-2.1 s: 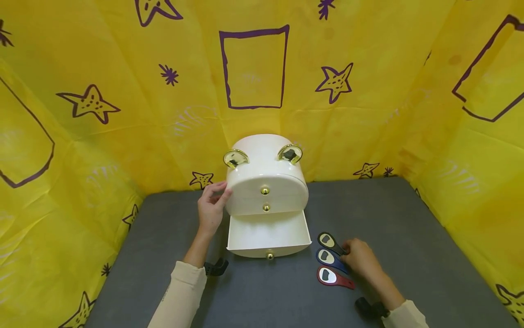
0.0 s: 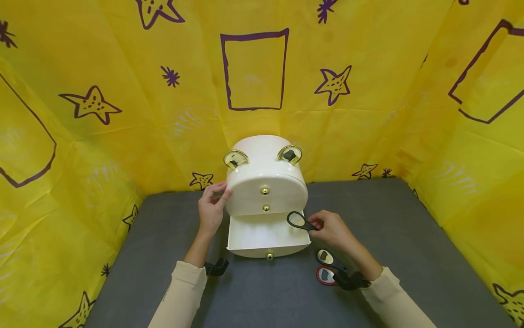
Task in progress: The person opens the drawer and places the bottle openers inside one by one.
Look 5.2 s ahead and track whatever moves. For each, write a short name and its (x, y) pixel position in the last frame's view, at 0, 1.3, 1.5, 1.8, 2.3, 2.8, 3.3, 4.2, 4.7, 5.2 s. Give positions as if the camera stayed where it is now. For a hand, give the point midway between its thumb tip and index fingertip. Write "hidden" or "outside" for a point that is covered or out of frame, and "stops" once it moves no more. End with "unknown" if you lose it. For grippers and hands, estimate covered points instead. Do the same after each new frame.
black bottle opener: (302, 222) (256, 237) stops
blue bottle opener: (331, 261) (331, 261) (330, 260) (331, 259) (330, 260) (330, 260) (332, 250) (318, 225) (305, 224) (303, 226)
right hand: (309, 231) (329, 256) (331, 262) (332, 267) (334, 268) (334, 268) (335, 258) (321, 232) (308, 230) (304, 231)

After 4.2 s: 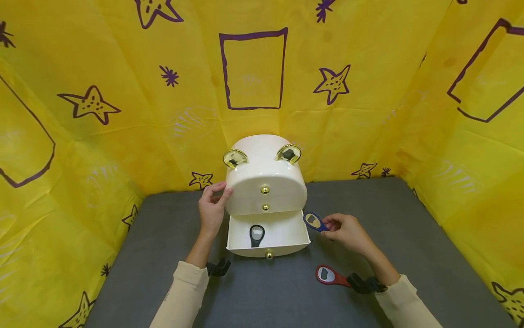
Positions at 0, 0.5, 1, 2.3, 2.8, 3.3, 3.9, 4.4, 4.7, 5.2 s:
blue bottle opener: (318, 224) (305, 223) (302, 225) (270, 242) stops
right hand: (321, 231) (307, 230) (304, 230) (335, 286) (338, 285) (338, 285) (337, 285) (340, 284) (339, 282) (337, 277)

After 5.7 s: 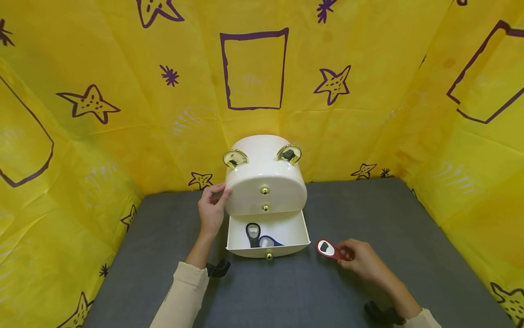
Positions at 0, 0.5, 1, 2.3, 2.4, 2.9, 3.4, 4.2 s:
red bottle opener: (332, 251) (329, 234) (311, 228) (273, 233) stops
right hand: (336, 259) (332, 241) (315, 235) (299, 234) (299, 236) (296, 254) (276, 269) (263, 262)

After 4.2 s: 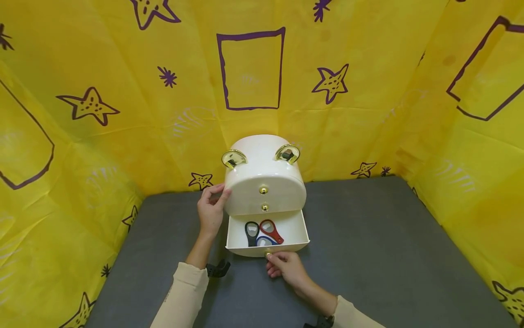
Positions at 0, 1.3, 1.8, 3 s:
cream drawer with gold knob: (267, 235) (266, 218) stops
right hand: (262, 262) (261, 228) stops

